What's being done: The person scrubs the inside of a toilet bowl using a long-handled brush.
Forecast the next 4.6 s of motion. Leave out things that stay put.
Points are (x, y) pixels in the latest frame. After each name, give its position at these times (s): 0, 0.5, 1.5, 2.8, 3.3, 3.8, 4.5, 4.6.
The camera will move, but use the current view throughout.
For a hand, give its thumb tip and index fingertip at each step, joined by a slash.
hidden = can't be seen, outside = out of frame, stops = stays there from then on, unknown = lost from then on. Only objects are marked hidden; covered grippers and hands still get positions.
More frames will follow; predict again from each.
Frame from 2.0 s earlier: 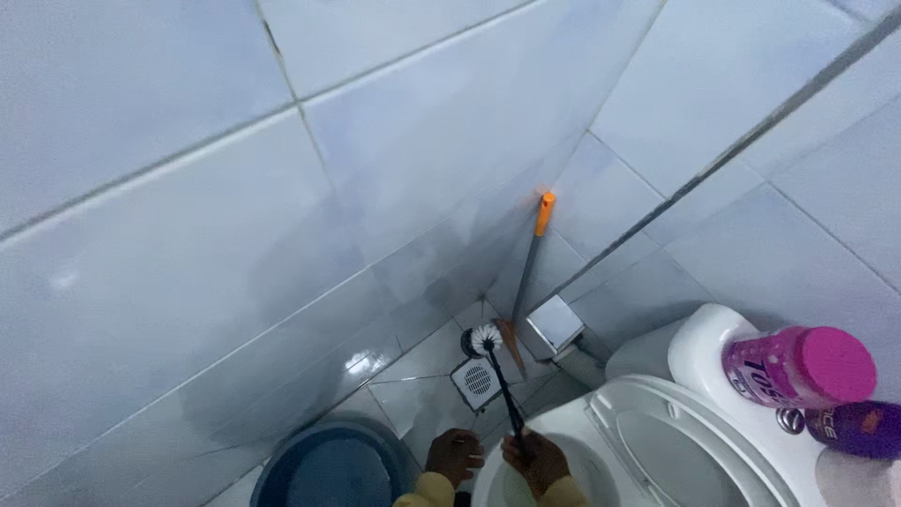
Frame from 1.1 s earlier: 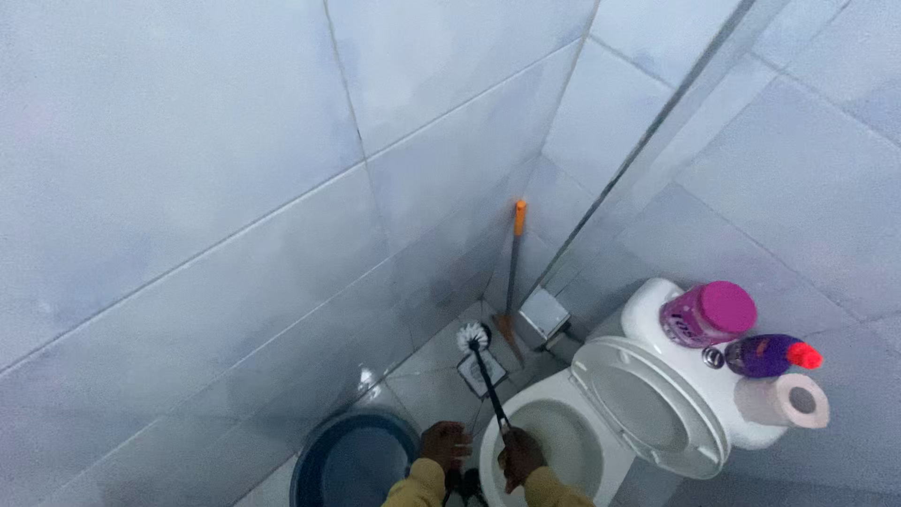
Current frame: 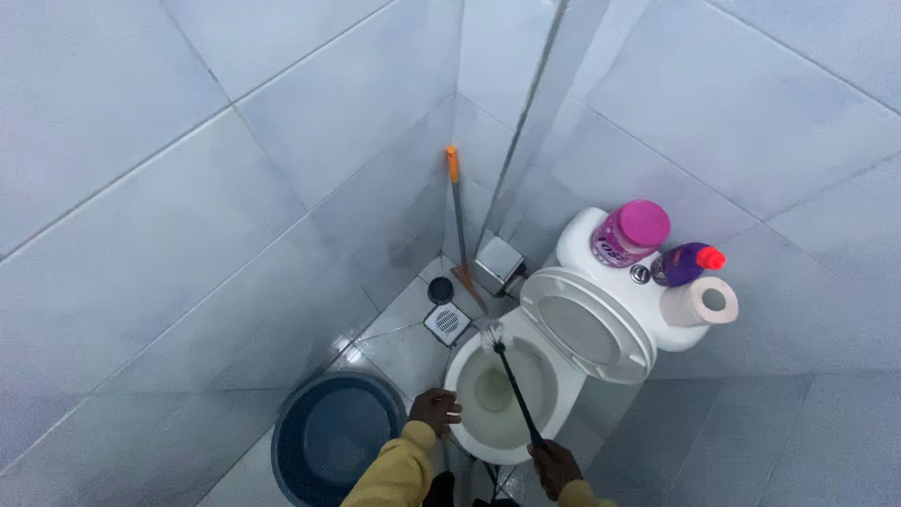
black toilet brush with white bristles: (515, 389) (535, 402) (539, 418) (543, 415) (536, 415) (540, 424) (529, 422) (524, 422)
left hand: (456, 397)/(457, 398) (479, 410)/(479, 412) (491, 410)/(492, 409) (485, 418)/(484, 417) (488, 419)/(486, 419) (495, 422)/(495, 423) (532, 440)/(519, 426) (533, 440)/(522, 432)
right hand: (526, 439)/(524, 445) (543, 434)/(553, 462) (553, 460)/(556, 478) (560, 465)/(564, 462) (558, 474)/(566, 460) (553, 473)/(559, 468) (542, 462)/(542, 472) (536, 465)/(537, 472)

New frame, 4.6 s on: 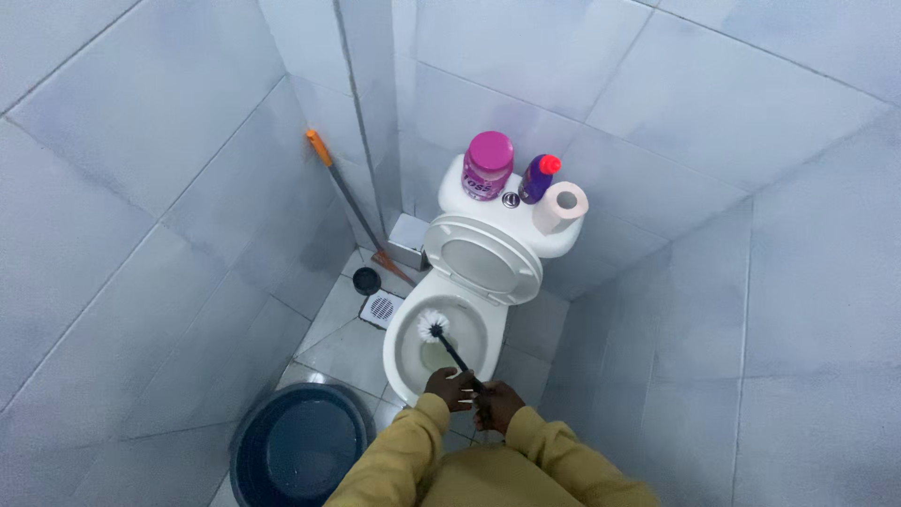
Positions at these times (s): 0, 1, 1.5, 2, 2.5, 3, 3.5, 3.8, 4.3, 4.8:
black toilet brush with white bristles: (458, 359) (445, 362) (444, 357) (436, 360) (437, 366) (431, 365) (440, 370) stops
left hand: (470, 372)/(462, 370) (451, 364)/(454, 377) (447, 346)/(452, 356) (448, 347)/(453, 354) (445, 378)/(448, 380) (439, 379)/(443, 383) (449, 382)/(453, 388) (445, 390)/(447, 391) stops

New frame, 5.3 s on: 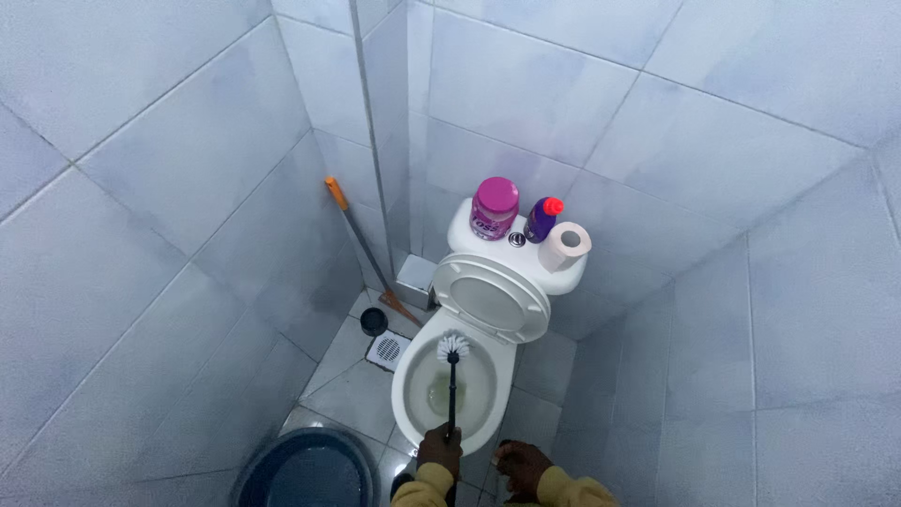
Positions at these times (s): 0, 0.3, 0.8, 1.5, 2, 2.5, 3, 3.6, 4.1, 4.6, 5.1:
black toilet brush with white bristles: (452, 399) (447, 397) (448, 393) (449, 412) (445, 413) (441, 417) (454, 420) (470, 396) (481, 377) (479, 373) (469, 430)
left hand: (456, 428)/(455, 429) (453, 423)/(452, 423) (459, 417)/(457, 420) (458, 431)/(456, 433) (457, 424)/(463, 432) (466, 442)/(462, 442) (478, 453)/(477, 466) (448, 402)/(446, 406) (441, 409)/(441, 414) (436, 410)/(436, 418) (433, 413)/(434, 416)
right hand: (489, 455)/(494, 456) (489, 453)/(498, 460) (489, 454)/(497, 458) (488, 455)/(484, 466) (476, 429)/(477, 441) (458, 455)/(462, 443) (470, 448)/(468, 447) (487, 422)/(489, 414) (496, 396)/(499, 386) (493, 392)/(494, 385) (486, 443)/(486, 444)

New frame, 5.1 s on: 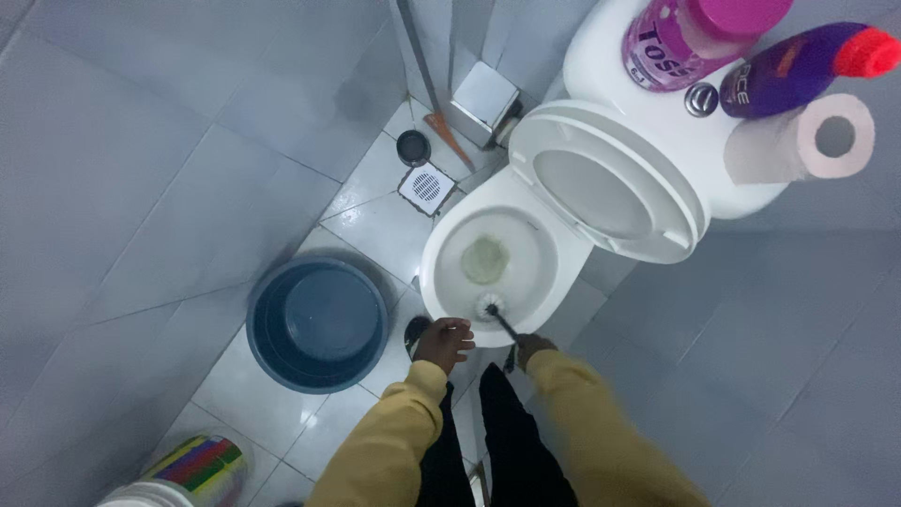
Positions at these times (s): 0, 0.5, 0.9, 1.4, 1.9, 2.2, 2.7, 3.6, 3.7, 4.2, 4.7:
black toilet brush with white bristles: (504, 325) (537, 267) (501, 329) (541, 278) (477, 321) (534, 303) (481, 318) (488, 314) (481, 313) (551, 294) (484, 305)
right hand: (521, 346)/(520, 343) (550, 290)/(550, 286) (524, 355)/(521, 346) (557, 305)/(557, 298) (489, 347)/(491, 338) (552, 325)/(552, 318) (499, 348)/(498, 340) (504, 351)/(500, 329) (498, 349)/(496, 333) (570, 319)/(568, 310) (497, 334)/(499, 323)

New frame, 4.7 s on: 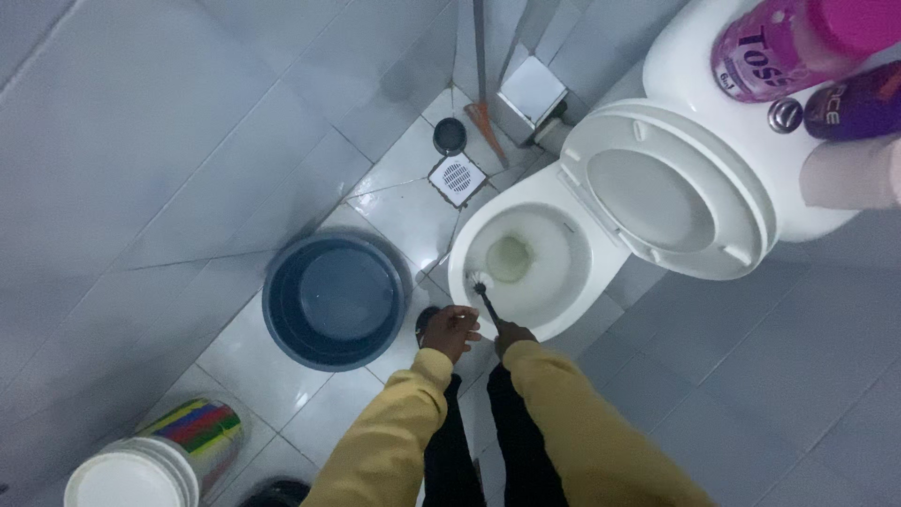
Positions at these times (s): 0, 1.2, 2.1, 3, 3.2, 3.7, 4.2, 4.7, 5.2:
black toilet brush with white bristles: (490, 307) (543, 321) (557, 311) (546, 320) (572, 301) (500, 325) (556, 318) (509, 324) (529, 329)
right hand: (499, 338)/(501, 328) (561, 348)/(560, 336) (570, 338)/(571, 329) (563, 354)/(562, 335) (592, 348)/(594, 330) (515, 358)/(515, 348) (571, 350)/(570, 334) (528, 361)/(527, 343) (534, 365)/(536, 344)

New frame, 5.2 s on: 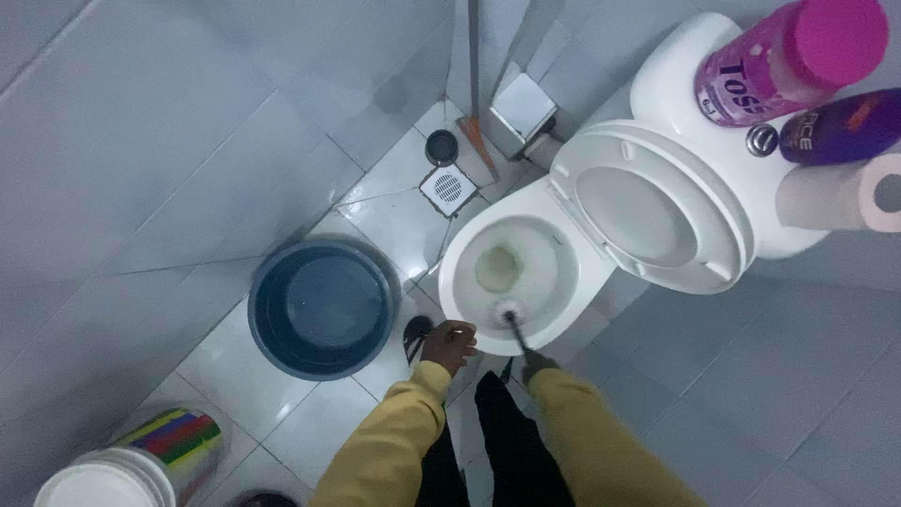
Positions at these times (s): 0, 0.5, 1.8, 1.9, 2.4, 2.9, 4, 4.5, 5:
black toilet brush with white bristles: (518, 335) (489, 337) (500, 346) (503, 339) (451, 328) (480, 340) (449, 325) (449, 322) (442, 308)
left hand: (474, 329)/(472, 331) (486, 343)/(482, 345) (519, 382)/(505, 380) (515, 377)/(504, 376) (450, 346)/(442, 348) (469, 361)/(465, 359) (440, 349)/(433, 351) (435, 347)/(425, 348) (433, 333)/(429, 335)
right hand: (523, 371)/(525, 350) (493, 372)/(494, 370) (533, 389)/(542, 358) (537, 385)/(545, 359) (532, 383)/(538, 370) (521, 380)/(528, 367) (520, 371)/(523, 361) (526, 375)/(532, 365) (528, 374)/(534, 363)

